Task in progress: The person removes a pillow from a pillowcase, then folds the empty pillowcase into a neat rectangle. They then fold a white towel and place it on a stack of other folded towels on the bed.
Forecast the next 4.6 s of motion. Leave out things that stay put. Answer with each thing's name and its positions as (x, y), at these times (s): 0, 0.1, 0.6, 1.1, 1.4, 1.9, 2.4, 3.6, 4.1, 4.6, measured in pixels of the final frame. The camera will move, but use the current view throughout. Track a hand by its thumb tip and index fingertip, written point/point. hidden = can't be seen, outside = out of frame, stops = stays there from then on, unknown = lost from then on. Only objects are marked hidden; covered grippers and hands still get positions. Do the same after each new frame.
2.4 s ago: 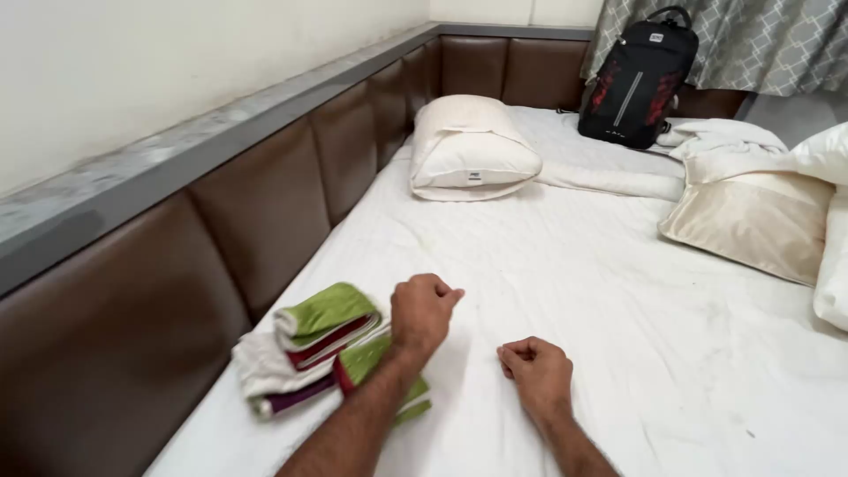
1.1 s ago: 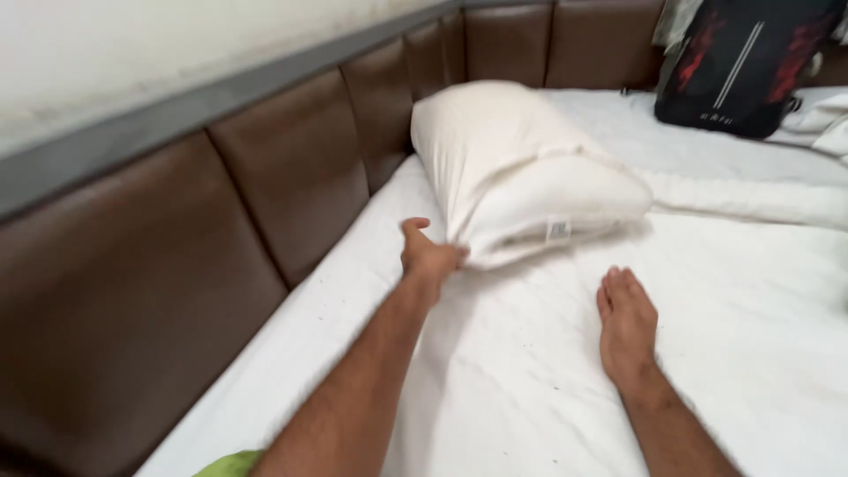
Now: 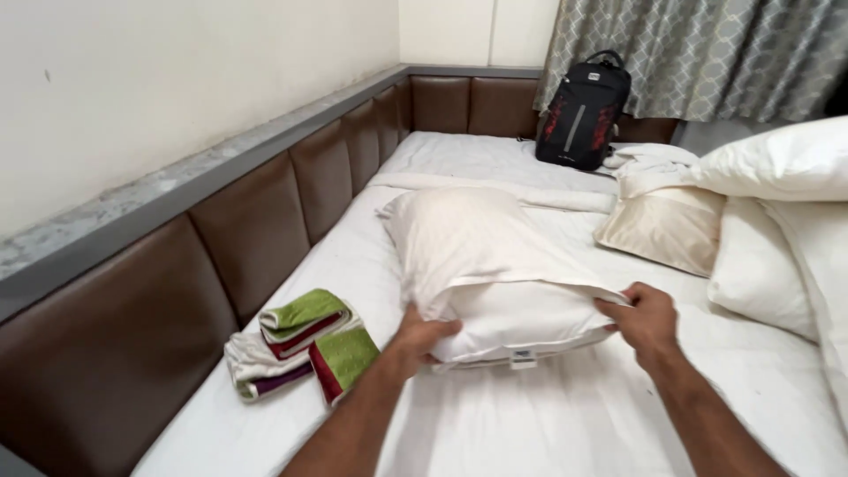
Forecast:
white pillow: (514, 318) (540, 341) (551, 404) (540, 415) (543, 405) (536, 390) (554, 379) (549, 414) (555, 443) (548, 417)
cream striped pillowcase: (477, 241) (498, 260) (534, 294) (538, 302) (537, 295) (532, 288) (537, 279) (538, 296) (539, 317) (540, 300)
left hand: (461, 323)/(413, 311) (480, 343)/(450, 304) (482, 384)/(451, 368) (435, 391)/(444, 384) (442, 387)/(445, 391) (441, 371)/(428, 385) (495, 334)/(466, 347) (474, 359)/(452, 362) (453, 375)/(448, 383) (483, 347)/(469, 338)
right hand: (598, 304)/(610, 307) (628, 325)/(645, 333) (635, 421)/(658, 447) (644, 443)/(662, 467) (654, 440)/(660, 460) (646, 419)/(645, 407) (662, 381)/(670, 366) (655, 407)/(655, 428) (665, 438)/(657, 436) (643, 384)/(642, 363)

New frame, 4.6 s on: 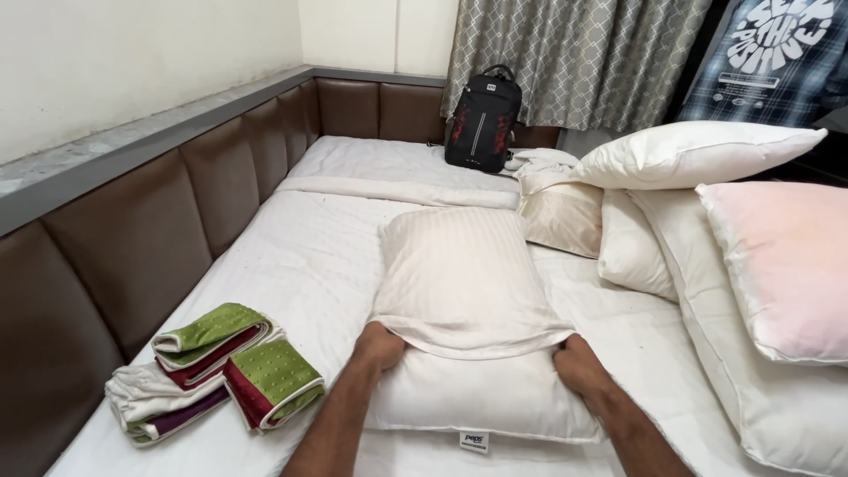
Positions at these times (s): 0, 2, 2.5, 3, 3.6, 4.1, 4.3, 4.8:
white pillow: (477, 388) (465, 413) (470, 403) (476, 397) (466, 386) (472, 386) (469, 388) (463, 384)
cream striped pillowcase: (464, 281) (475, 302) (469, 288) (470, 290) (470, 289) (480, 284) (469, 285) (463, 282)
left hand: (413, 333)/(399, 327) (396, 332)/(384, 338) (370, 333)/(370, 323) (385, 338)/(389, 329) (375, 340)/(367, 336) (392, 316)/(394, 316) (386, 329)/(382, 331) (376, 339)/(369, 339)
right hand: (554, 348)/(552, 330) (549, 428)/(565, 422) (549, 366)/(586, 366) (570, 342)/(569, 347) (562, 356)/(567, 359) (569, 359)/(574, 345) (554, 342)/(560, 312) (548, 331)/(549, 329)

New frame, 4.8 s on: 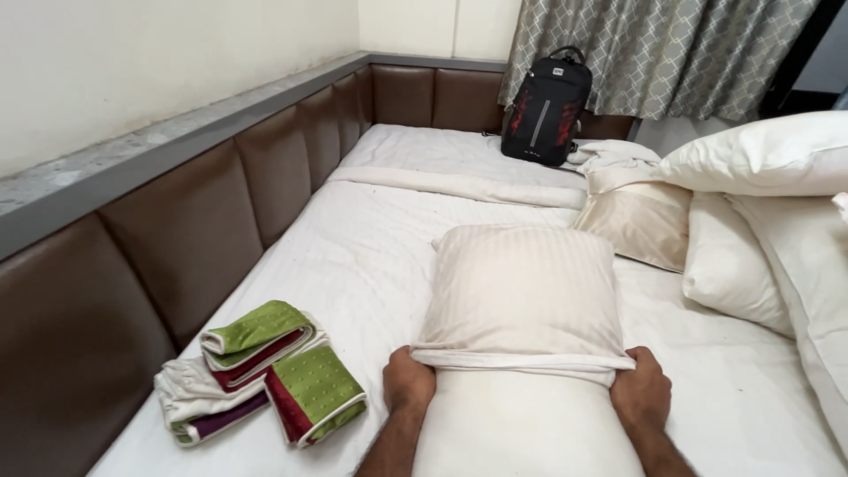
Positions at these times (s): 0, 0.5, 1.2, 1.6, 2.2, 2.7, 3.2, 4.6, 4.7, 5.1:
white pillow: (519, 413) (527, 423) (536, 442) (547, 458) (533, 445) (533, 438) (529, 444) (531, 432) (534, 436) (537, 440)
cream striped pillowcase: (525, 297) (529, 300) (532, 312) (532, 322) (529, 320) (537, 319) (527, 320) (528, 311) stops
left hand: (425, 354)/(417, 352) (425, 360)/(424, 363) (423, 388)/(420, 387) (425, 411)/(424, 406) (424, 372)/(421, 358) (428, 348)/(421, 351) (406, 382)/(400, 377) (413, 374)/(403, 370) (413, 376)/(398, 375) (413, 384)/(417, 394)
right hand: (624, 362)/(624, 358) (634, 379)/(636, 381) (640, 393)/(644, 402) (653, 403)/(652, 413) (647, 402)/(646, 399) (643, 425)/(652, 414) (649, 409)/(655, 422) (652, 409)/(661, 422) (665, 417)/(669, 424) (662, 413)/(676, 407)

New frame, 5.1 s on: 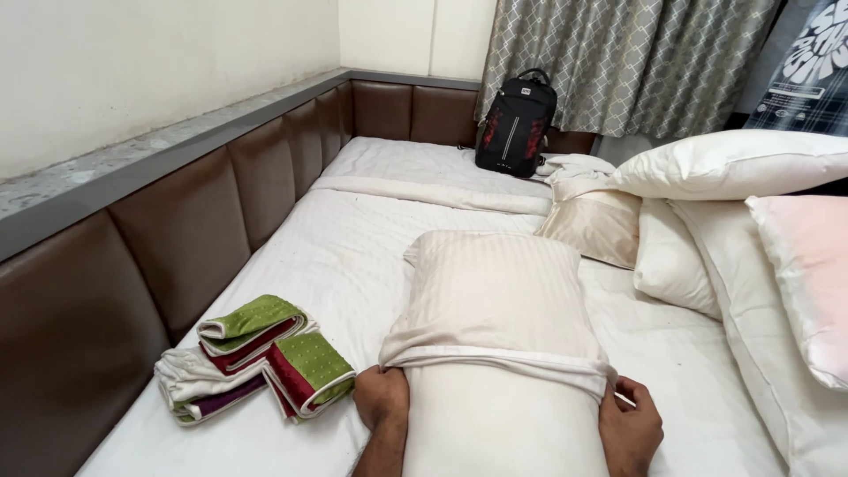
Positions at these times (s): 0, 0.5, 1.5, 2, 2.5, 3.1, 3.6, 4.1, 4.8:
left hand: (392, 369)/(396, 378) (386, 376)/(391, 378) (437, 333)/(428, 326) (410, 355)/(402, 355) (408, 369)/(409, 361) (405, 377)/(407, 369) (403, 359)/(403, 348) (411, 331)/(413, 340) (404, 345)/(400, 338)
right hand: (605, 385)/(617, 380) (592, 347)/(596, 361) (579, 368)/(587, 369) (582, 365)/(594, 372) (576, 361)/(584, 359) (571, 382)/(578, 378) (567, 368)/(571, 365) unknown

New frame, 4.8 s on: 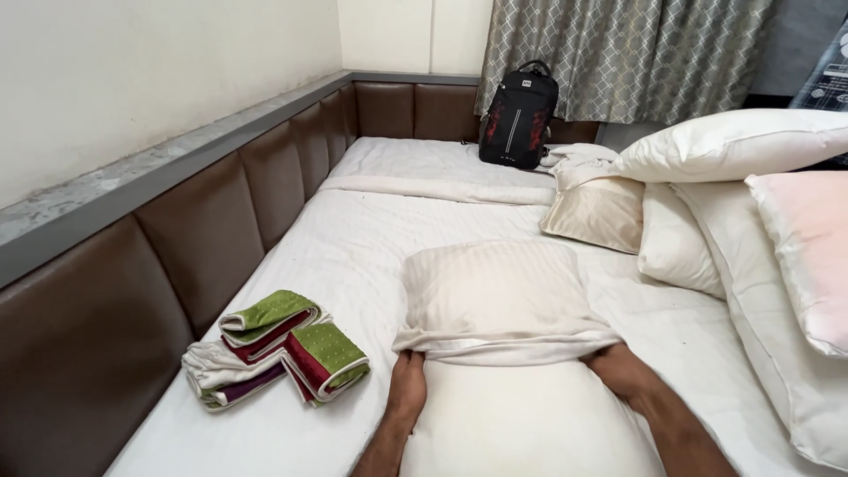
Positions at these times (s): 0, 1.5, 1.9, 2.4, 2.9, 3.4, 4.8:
white pillow: (514, 411) (502, 393) (503, 386) (507, 394) (514, 392) (513, 389) (502, 398)
cream striped pillowcase: (501, 302) (497, 296) (501, 296) (497, 298) (490, 300) (490, 296) (470, 297)
left hand: (416, 344)/(412, 337) (415, 340)/(417, 325) (410, 318)/(421, 316) (424, 342)/(418, 326) (423, 349)/(421, 342) (413, 342)/(414, 344) (402, 332)/(399, 325)
right hand: (573, 347)/(570, 322) (588, 376)/(587, 361) (579, 349)/(580, 338) (575, 338)/(579, 331) (571, 323)/(572, 316) (568, 321)/(567, 317) (568, 337)/(562, 333)

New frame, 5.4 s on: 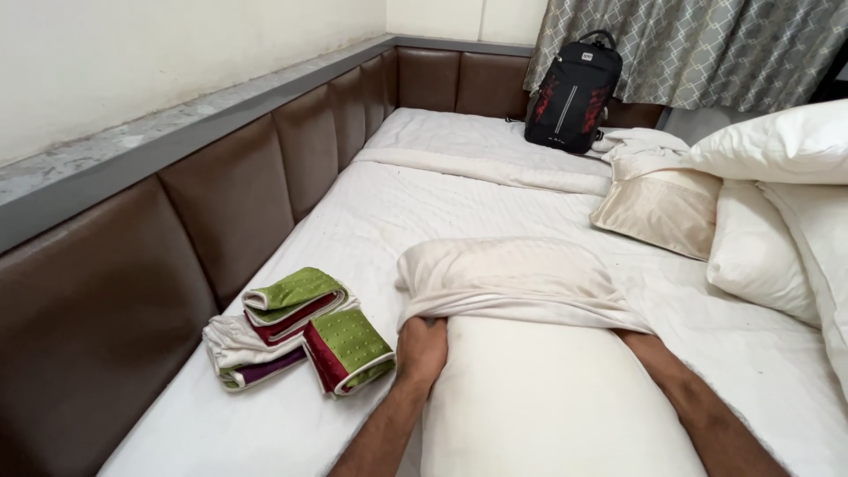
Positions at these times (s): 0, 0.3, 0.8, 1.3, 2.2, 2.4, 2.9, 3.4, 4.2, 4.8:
white pillow: (546, 390) (547, 393) (527, 394) (537, 389) (523, 398) (520, 395) (521, 388) (535, 404) (533, 391) (534, 395)
cream striped pillowcase: (514, 282) (528, 281) (537, 299) (543, 291) (527, 295) (529, 294) (532, 287) (536, 297) (519, 275) (523, 290)
left hand: (442, 314)/(431, 314) (464, 309)/(460, 299) (463, 292)/(456, 289) (465, 300)/(456, 291) (450, 323)/(446, 320) (459, 321)/(459, 313) (462, 295)/(454, 297) (491, 328)/(462, 302) (444, 276)/(431, 276) (450, 286)/(437, 283)
right hand: (617, 325)/(613, 320) (632, 329)/(629, 324) (628, 347)/(627, 338) (621, 348)/(616, 364) (622, 347)/(618, 351) (610, 336)/(618, 345) (605, 330)/(621, 336) (613, 337)/(623, 336) (589, 320)/(601, 308) (603, 334)/(607, 335)

